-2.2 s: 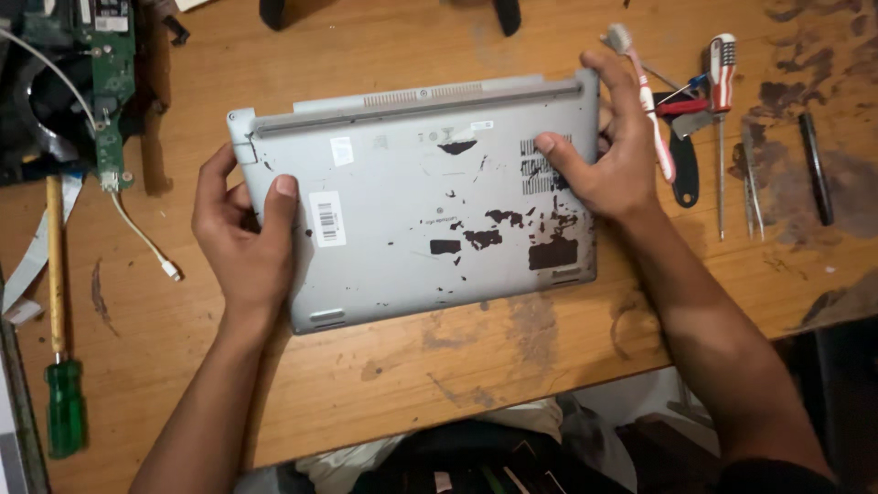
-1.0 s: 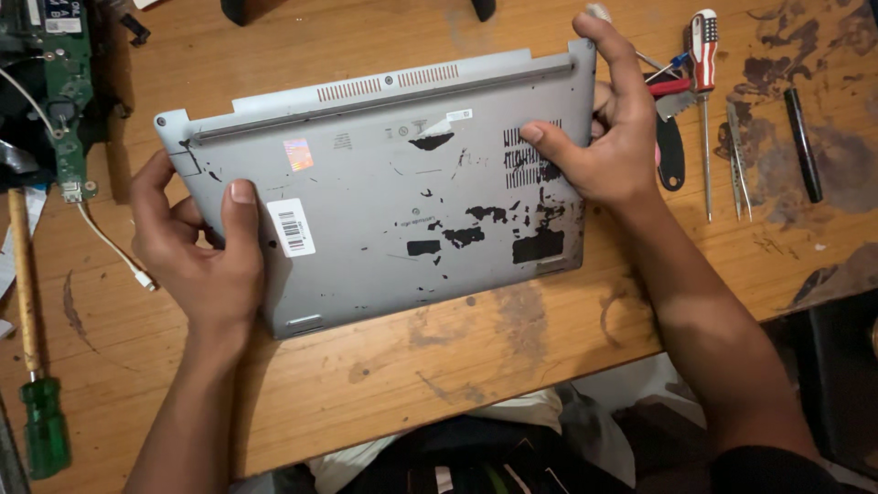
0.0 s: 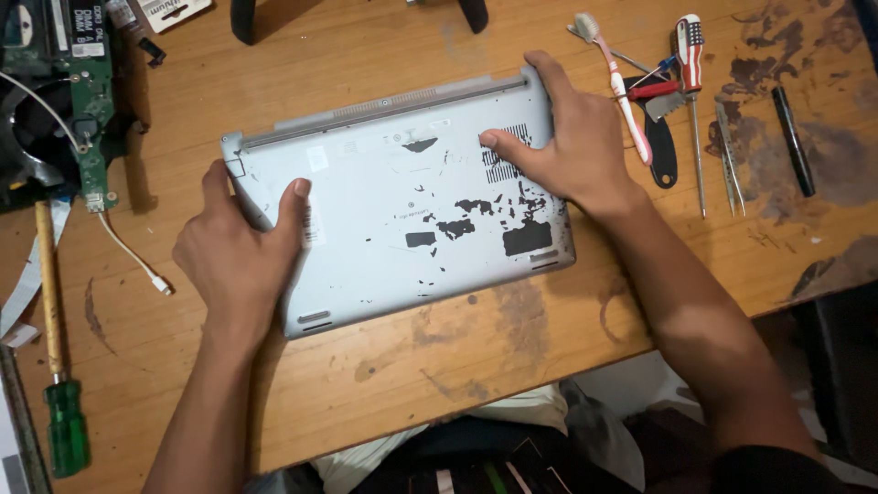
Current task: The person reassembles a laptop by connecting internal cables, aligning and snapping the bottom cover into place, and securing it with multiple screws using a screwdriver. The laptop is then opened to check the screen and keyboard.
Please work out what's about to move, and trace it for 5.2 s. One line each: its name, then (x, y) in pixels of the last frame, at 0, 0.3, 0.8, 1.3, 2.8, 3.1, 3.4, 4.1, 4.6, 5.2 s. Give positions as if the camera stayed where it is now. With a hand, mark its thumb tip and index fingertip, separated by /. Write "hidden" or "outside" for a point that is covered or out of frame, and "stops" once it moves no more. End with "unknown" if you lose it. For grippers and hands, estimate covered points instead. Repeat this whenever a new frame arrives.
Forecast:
left hand: (302, 187)/(220, 163) (307, 187)/(219, 166) (311, 190)/(228, 176) (304, 190)/(286, 132) (405, 149)/(390, 100) (421, 149)/(409, 101) (434, 145)/(411, 104) (439, 148)/(418, 93) (445, 147)/(421, 91) (471, 252)/(455, 196)
right hand: (483, 141)/(532, 55) (477, 148)/(523, 70) (479, 145)/(523, 74) (482, 146)/(525, 73) (478, 132)/(474, 92) (470, 129)/(472, 89) (463, 133)/(470, 91) (520, 159)/(544, 97) (540, 213)/(547, 95) (549, 251)/(551, 98)

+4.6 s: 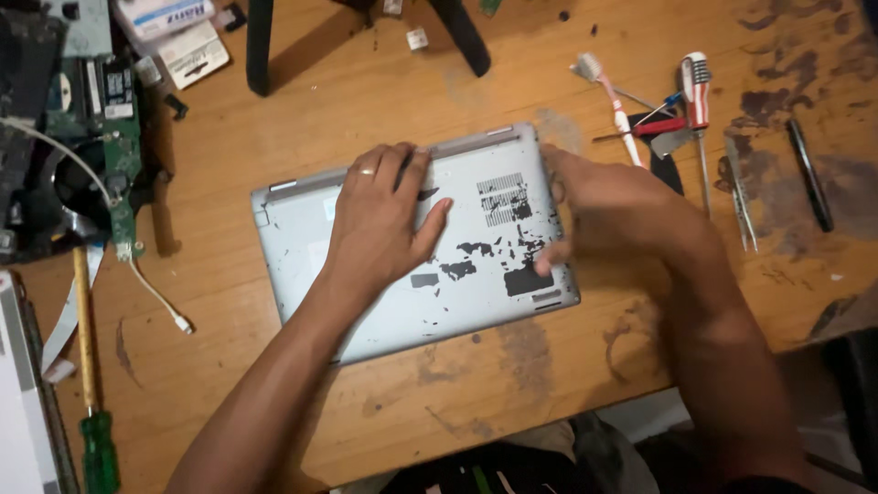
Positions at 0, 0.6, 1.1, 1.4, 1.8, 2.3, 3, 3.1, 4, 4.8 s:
left hand: (445, 206)/(421, 156) (471, 306)/(455, 251) (438, 356)/(455, 262) (430, 359)/(399, 284) (330, 391)/(300, 275) (307, 349)/(267, 243) (333, 308)/(268, 244) (352, 259)/(297, 214) (357, 241)/(330, 205) (380, 289)/(323, 217)
right hand: (538, 265)/(543, 151) (548, 302)/(548, 153) (503, 345)/(454, 224) (473, 349)/(425, 230) (477, 350)/(426, 236) (469, 357)/(421, 239) (425, 285)/(431, 188) (421, 282)/(430, 191) (421, 257)/(440, 176) (435, 261)/(441, 176)

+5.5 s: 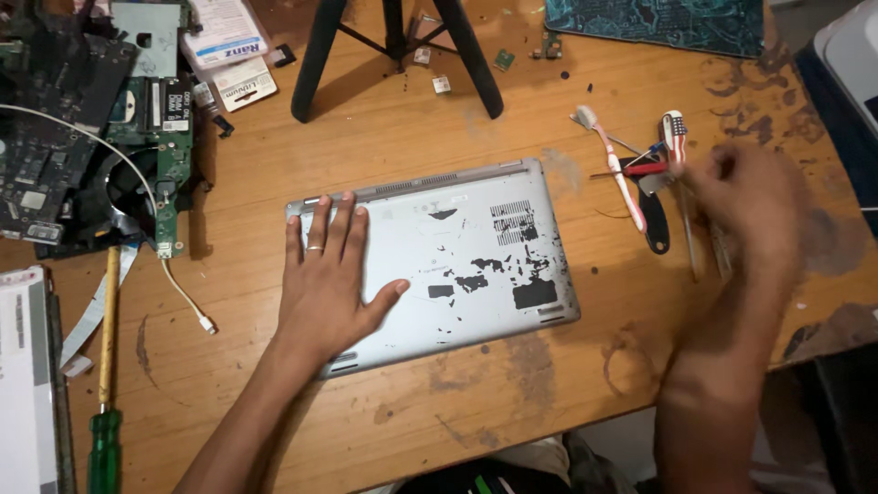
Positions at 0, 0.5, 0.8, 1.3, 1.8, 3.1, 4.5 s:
screwdriver with American flag handle: (679, 172) (700, 156) (822, 108) (622, 81) (617, 84) (596, 91) (589, 78)
left hand: (404, 283)/(354, 212) (405, 281)/(357, 209) (436, 215)/(416, 183) (535, 147)/(540, 140) (533, 151)/(543, 140) (553, 139)/(548, 132) (552, 132)/(562, 129)
right hand: (668, 170)/(698, 184) (716, 171)/(718, 182) (756, 100)/(742, 102) (579, 99)/(567, 112) (576, 105)/(564, 116) (537, 121)/(563, 115) (568, 106)/(575, 86)

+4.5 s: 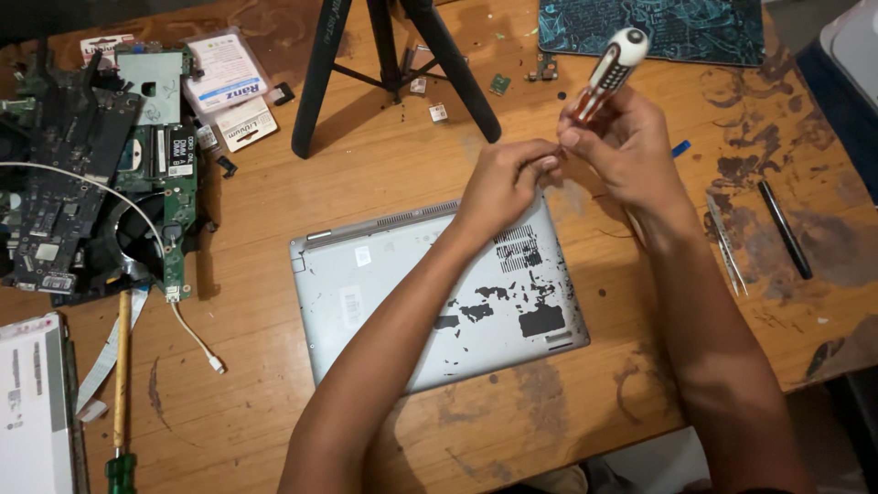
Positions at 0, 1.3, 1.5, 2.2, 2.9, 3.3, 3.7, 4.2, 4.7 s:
screwdriver with American flag handle: (584, 110) (600, 112) (603, 116) (545, 131) (466, 143) (434, 155) (425, 153) (435, 143) (429, 150)
left hand: (552, 160)/(562, 156) (554, 162)/(564, 161) (559, 165)/(564, 169) (397, 161)/(410, 151) (395, 197)/(404, 187) (403, 211)/(423, 199) (419, 207)/(420, 192) (420, 225)/(414, 211) (415, 237)/(414, 212)
right hand: (566, 135)/(572, 115) (588, 120)/(587, 99) (587, 121)/(591, 102) (512, 149)/(507, 148) (444, 170)/(439, 175) (428, 183)/(423, 182) (425, 181)/(417, 178) (426, 170)/(424, 177) (427, 177)/(422, 180)

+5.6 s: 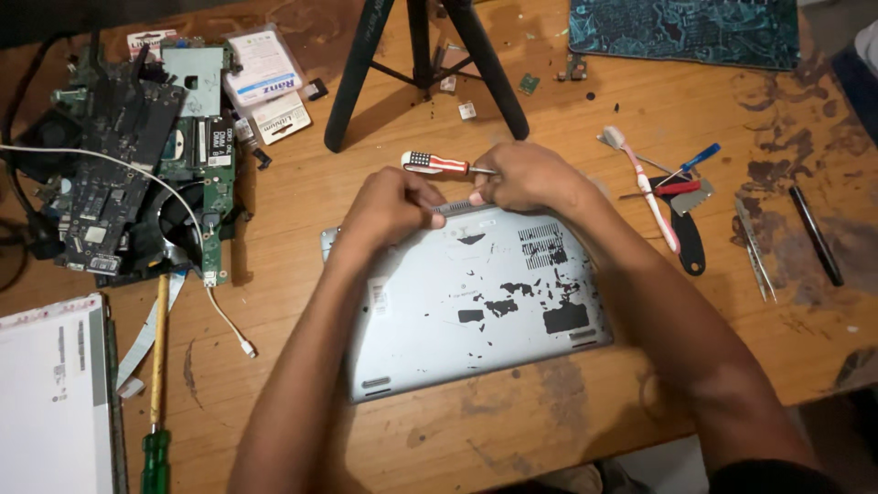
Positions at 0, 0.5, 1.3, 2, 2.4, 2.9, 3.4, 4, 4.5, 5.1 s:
screwdriver with American flag handle: (464, 166) (467, 166) (470, 166) (513, 157) (505, 173) (500, 133) (493, 136) (478, 123) (469, 145) (474, 129)
left hand: (438, 222)/(437, 205) (413, 220)/(396, 215) (361, 224)/(352, 212) (356, 224)/(345, 219) (380, 213)/(374, 210) (426, 189)/(448, 179) (426, 198)/(448, 188) (431, 202)/(450, 194) (449, 198)/(452, 181) (458, 192)/(458, 168)
right hand: (474, 198)/(485, 191) (476, 202)/(488, 196) (475, 200)/(488, 191) (513, 194)/(529, 182) (509, 184)/(516, 181) (475, 156)/(467, 154) (463, 165)/(456, 163) (450, 167)/(452, 160) (432, 188)/(462, 161) (451, 158)/(461, 127)

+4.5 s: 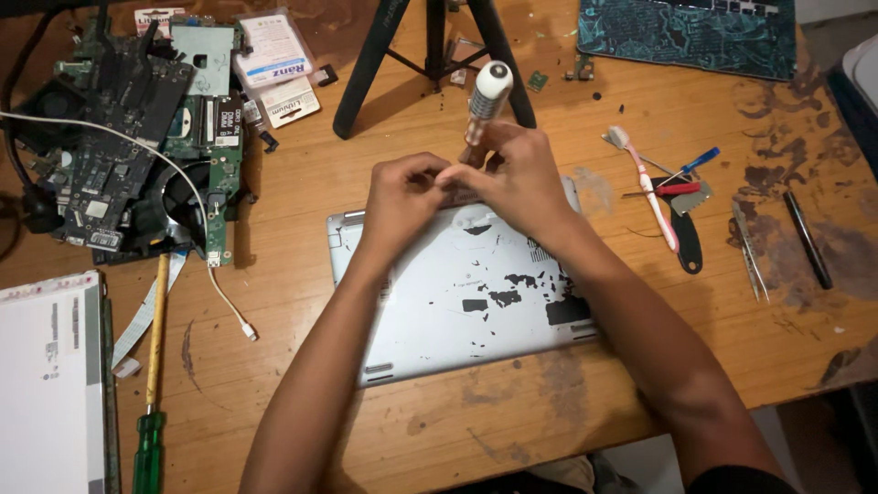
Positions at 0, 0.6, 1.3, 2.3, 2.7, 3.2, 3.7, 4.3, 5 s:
screwdriver with American flag handle: (476, 132) (483, 116) (475, 122) (468, 127) (469, 128) (451, 126) (370, 127) (334, 135) (310, 144)
left hand: (453, 186)/(456, 169) (463, 179)/(464, 155) (454, 175)/(463, 168) (447, 179)/(462, 174) (450, 180)/(462, 172) (445, 180)/(448, 171) (329, 225)/(319, 225) (360, 268)/(315, 234) (361, 273)/(328, 213)
right hand: (438, 174)/(468, 148) (459, 144)/(469, 113) (466, 144)/(462, 117) (454, 147)/(453, 126) (451, 147)/(455, 124) (440, 150)/(435, 121) (359, 144)/(359, 125) (325, 153)/(326, 137) (308, 163)/(313, 147)

